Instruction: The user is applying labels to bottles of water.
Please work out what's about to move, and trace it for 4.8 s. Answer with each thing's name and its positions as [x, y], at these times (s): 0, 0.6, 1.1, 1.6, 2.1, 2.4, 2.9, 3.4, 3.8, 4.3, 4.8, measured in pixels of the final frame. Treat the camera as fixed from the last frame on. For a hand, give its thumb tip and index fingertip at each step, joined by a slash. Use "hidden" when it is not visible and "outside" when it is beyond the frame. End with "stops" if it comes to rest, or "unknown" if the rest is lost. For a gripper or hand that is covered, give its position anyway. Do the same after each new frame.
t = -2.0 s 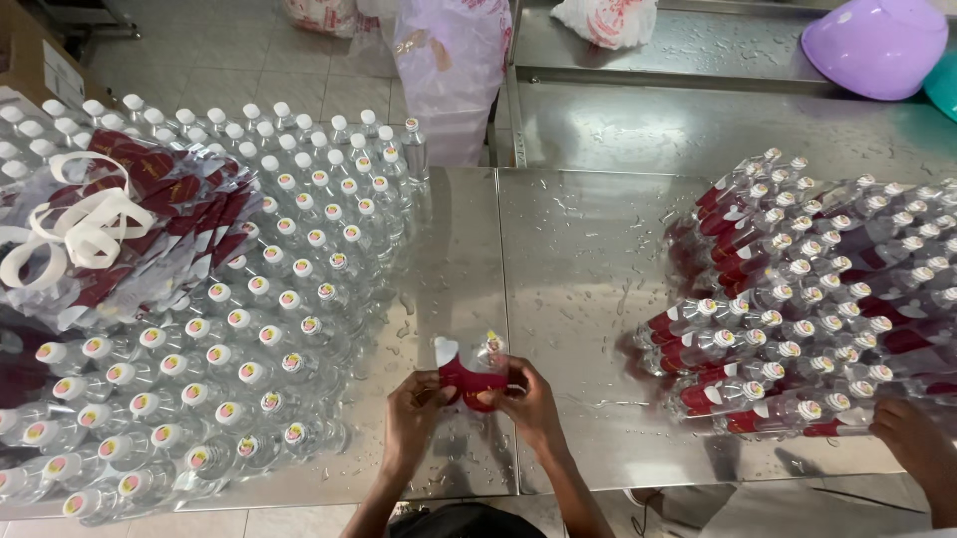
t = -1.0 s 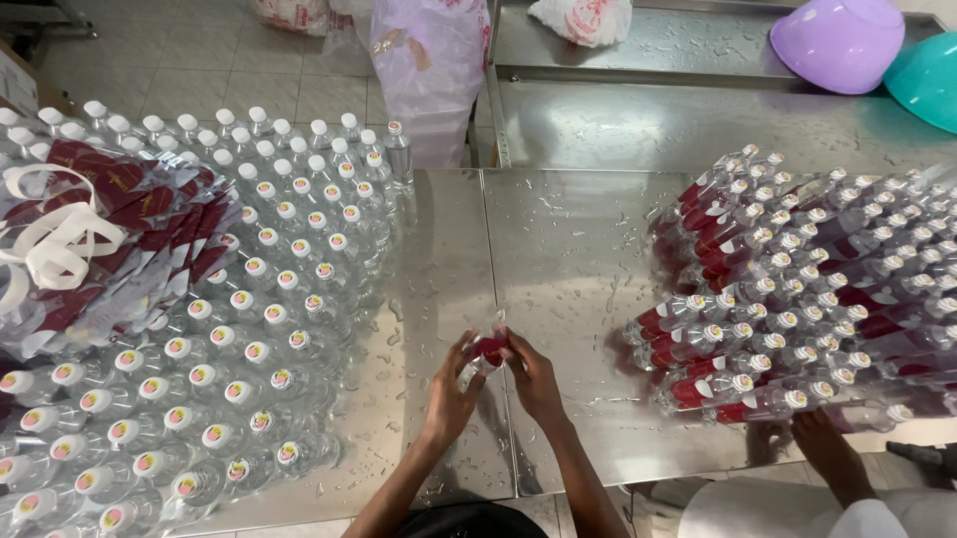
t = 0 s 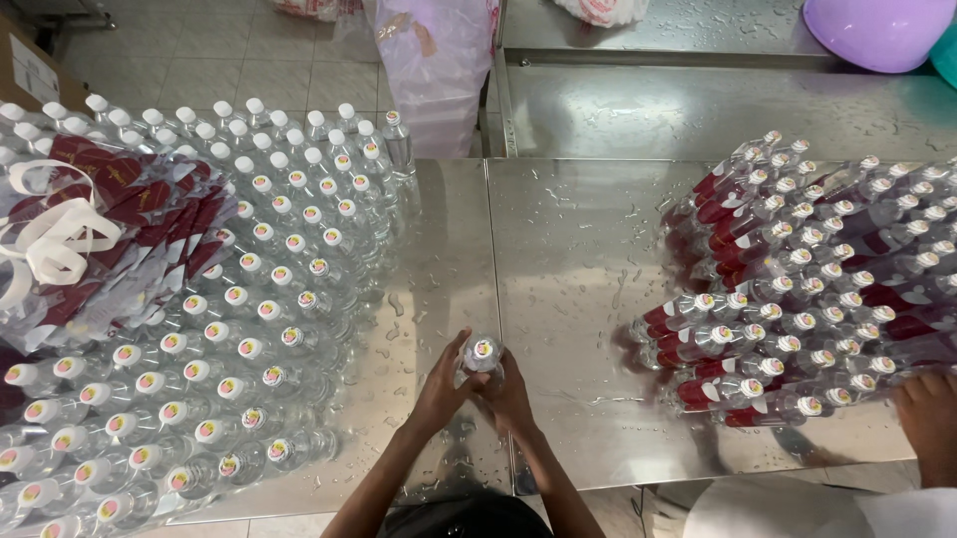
clear water bottle with white cap: [481, 362] [484, 363] [484, 361] [483, 359] [481, 359] [483, 358] [574, 392] [711, 393] hidden hidden hidden
maroon sleeve label: [481, 369] [483, 373] [484, 373] [482, 372] [480, 372] [481, 373] [567, 405] [689, 394] hidden hidden hidden
clear water bottle with white cap: [301, 447] [301, 447] [301, 447] [301, 447] [301, 447] [301, 447] [301, 447] [301, 447] [301, 447] [330, 442] [455, 372]
left hand: [493, 383]/[470, 336] [481, 383]/[489, 372] [489, 381]/[483, 376] [503, 394]/[461, 327] [501, 379]/[477, 338] [494, 384]/[482, 343] [536, 395]/[542, 370] [421, 442]/[437, 427] [160, 444]/[184, 421] [9, 347]/[19, 302] [82, 332]/[80, 321]
right hand: [474, 384]/[495, 351] [468, 384]/[487, 358] [468, 380]/[488, 356] [470, 381]/[490, 356] [468, 384]/[485, 353] [463, 381]/[482, 353] [540, 397]/[572, 379] [656, 388]/[673, 388] [406, 383]/[407, 369] [308, 474]/[319, 429] [434, 395]/[477, 360]

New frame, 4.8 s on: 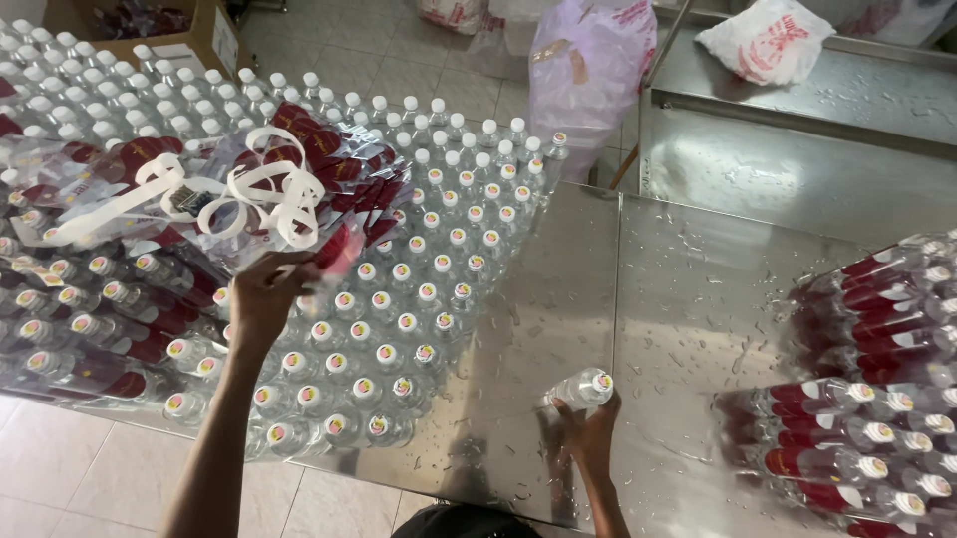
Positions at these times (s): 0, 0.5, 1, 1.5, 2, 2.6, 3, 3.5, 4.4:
clear water bottle with white cap: [579, 393] [597, 389] [597, 389] [597, 389] [597, 389] [597, 393] [615, 394] [632, 398] [865, 513]
maroon sleeve label: [332, 260] [700, 459] [797, 460] [769, 409] [724, 392] [697, 411] [732, 412] [752, 432] [845, 513]
left hand: [315, 277]/[313, 266] [576, 419]/[582, 418] [573, 414]/[593, 388] [608, 421]/[591, 371] [605, 414]/[594, 368] [609, 426]/[585, 372] [592, 387]/[596, 369] [593, 388]/[604, 369] [578, 467]/[580, 449]
right hand: [558, 410]/[602, 387] [681, 419]/[638, 402] [629, 445]/[636, 418] [648, 401]/[644, 378] [600, 407]/[621, 378] [575, 410]/[597, 385] [571, 408]/[596, 381] [573, 404]/[596, 383] [790, 508]/[830, 511]

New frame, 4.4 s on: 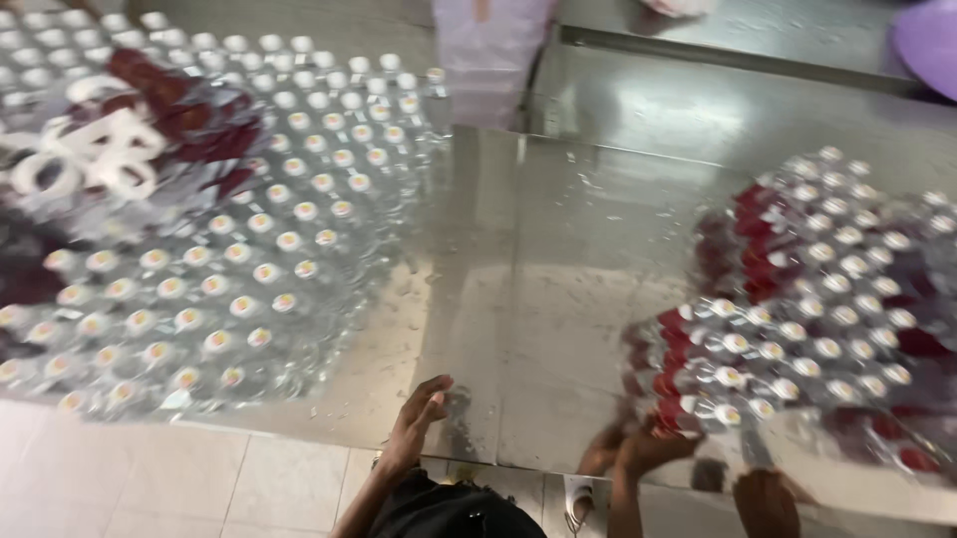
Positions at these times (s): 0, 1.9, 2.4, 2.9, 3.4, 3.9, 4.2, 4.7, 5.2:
clear water bottle with white cap: [691, 417] [663, 365] stops
maroon sleeve label: [671, 418] [636, 364] stops
maroon sleeve label: hidden hidden [346, 316] [439, 367] [435, 349] [442, 342] [455, 333] [469, 338] [463, 360]
right hand: [656, 424]/[687, 422] [459, 371]/[486, 350] [491, 376]/[501, 348] [455, 383]/[465, 366] [449, 385]/[475, 357] [466, 365]/[478, 343] [483, 355]/[486, 327] [460, 368]/[494, 338] [446, 373]/[478, 347]

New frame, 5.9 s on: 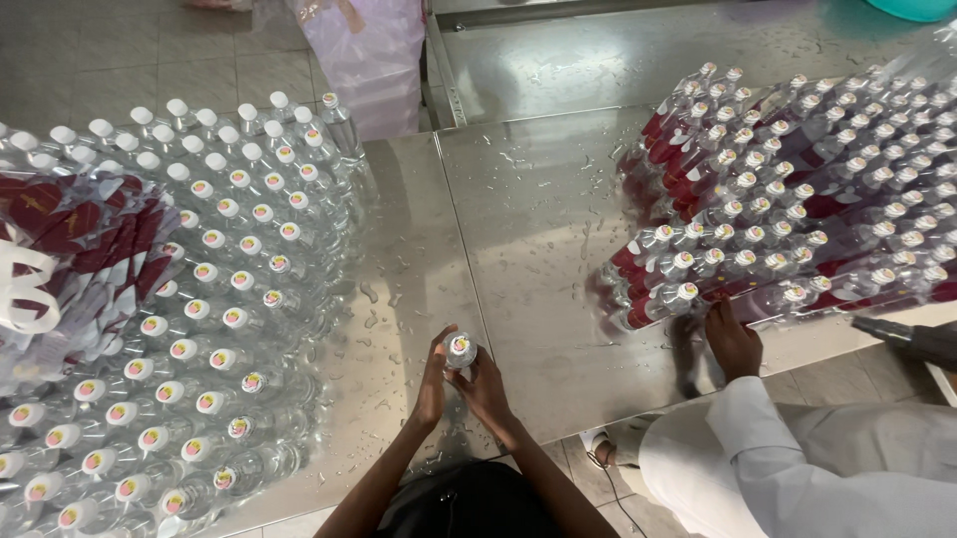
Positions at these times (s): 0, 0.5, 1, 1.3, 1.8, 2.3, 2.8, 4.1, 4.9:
clear water bottle with white cap: [461, 357] [609, 355] [688, 335] hidden hidden hidden hidden hidden hidden
maroon sleeve label: [462, 371] [591, 361] [671, 334] hidden hidden hidden hidden hidden hidden
clear water bottle with white cap: [271, 389] [271, 389] [271, 389] [271, 389] [246, 391] [403, 353] [427, 350] stops
maroon sleeve label: hidden hidden hidden hidden hidden [53, 276] [71, 254] [412, 369] [407, 339]
left hand: [444, 355]/[458, 333] [487, 382]/[498, 360] [314, 410]/[330, 383] [117, 419]/[120, 391] [93, 291]/[78, 257] [103, 289]/[101, 267] [115, 289]/[126, 273] [398, 411]/[376, 362] [432, 372]/[419, 330]
right hand: [442, 377]/[461, 353] [581, 368]/[613, 363] [709, 359]/[717, 346] [423, 378]/[440, 347] [275, 415]/[266, 376] [400, 374]/[427, 342] [420, 375]/[442, 343] [441, 376]/[448, 353] [455, 340]/[449, 318]

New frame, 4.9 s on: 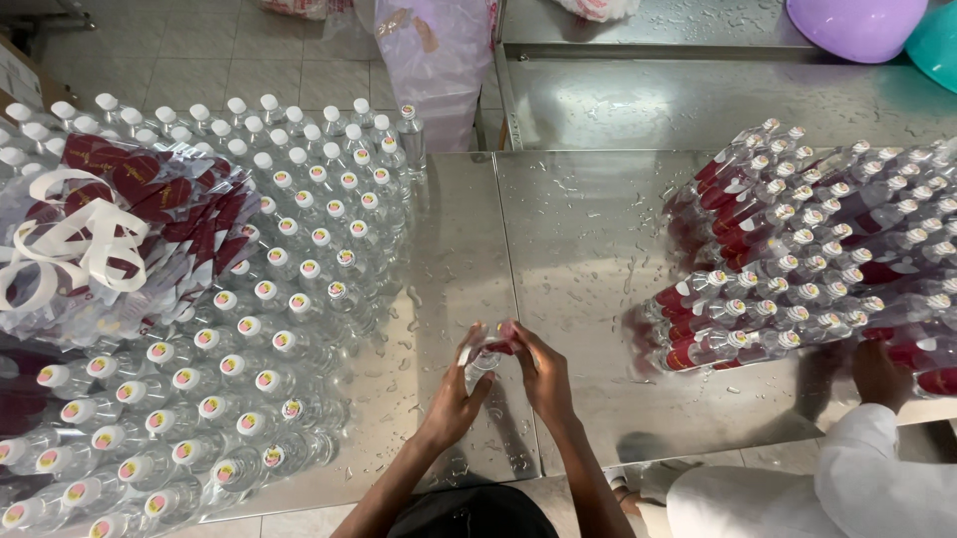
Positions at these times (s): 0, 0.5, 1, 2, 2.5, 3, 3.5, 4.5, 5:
clear water bottle with white cap: [484, 357] [484, 357] [482, 359] [500, 361] [673, 351] [675, 336] stops
maroon sleeve label: [487, 345] [479, 348] [479, 373] [496, 376] [650, 355] [655, 341] stops
clear water bottle with white cap: [345, 302] [345, 302] [345, 302] [345, 302] [345, 302] [339, 311] [405, 339] [506, 358] [506, 358]
maroon sleeve label: hidden hidden hidden hidden hidden hidden [157, 274] [384, 326] [498, 407]
left hand: [493, 381]/[485, 339] [491, 383]/[472, 328] [496, 386]/[474, 338] [480, 360]/[491, 339] [399, 405]/[411, 382] [176, 313]/[173, 276] [187, 299]/[195, 284] [360, 344]/[358, 332] [477, 432]/[466, 391]
right hand: [515, 354]/[511, 332] [482, 375]/[507, 337] [470, 385]/[489, 354] [476, 379]/[501, 358] [625, 359]/[678, 367] [328, 341]/[356, 297] [383, 365]/[413, 328] [514, 399]/[545, 368] [507, 424]/[510, 418]

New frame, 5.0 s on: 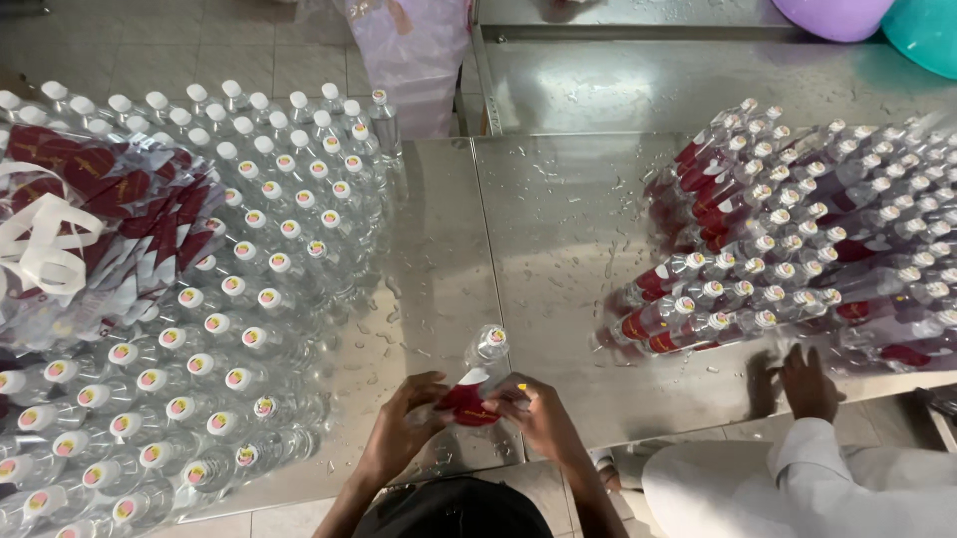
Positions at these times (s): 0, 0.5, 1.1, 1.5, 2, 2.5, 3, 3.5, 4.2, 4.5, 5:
clear water bottle with white cap: [486, 348] [486, 348] [486, 348] [486, 348] [486, 348] [489, 353] [492, 347] [491, 349] [652, 365] [627, 379] hidden
maroon sleeve label: [476, 400] [479, 370] [488, 338] [490, 336] [493, 346] [491, 362] [494, 360] [494, 363] [631, 370] [627, 379] hidden
left hand: [455, 426]/[443, 385] [463, 398]/[457, 381] [490, 377]/[478, 342] [497, 374]/[488, 349] [500, 373]/[481, 341] [488, 377]/[478, 335] [481, 348]/[487, 329] [477, 347]/[486, 330] [487, 411]/[494, 392] [270, 484]/[276, 459] [63, 389]/[78, 362]
right hand: [485, 417]/[488, 411] [493, 391]/[507, 369] [515, 351]/[514, 328] [487, 365]/[508, 334] [485, 374]/[514, 332] [476, 374]/[494, 342] [473, 370]/[490, 345] [471, 371]/[488, 350] [618, 369]/[661, 374] [523, 381]/[569, 367] [288, 444]/[288, 399]

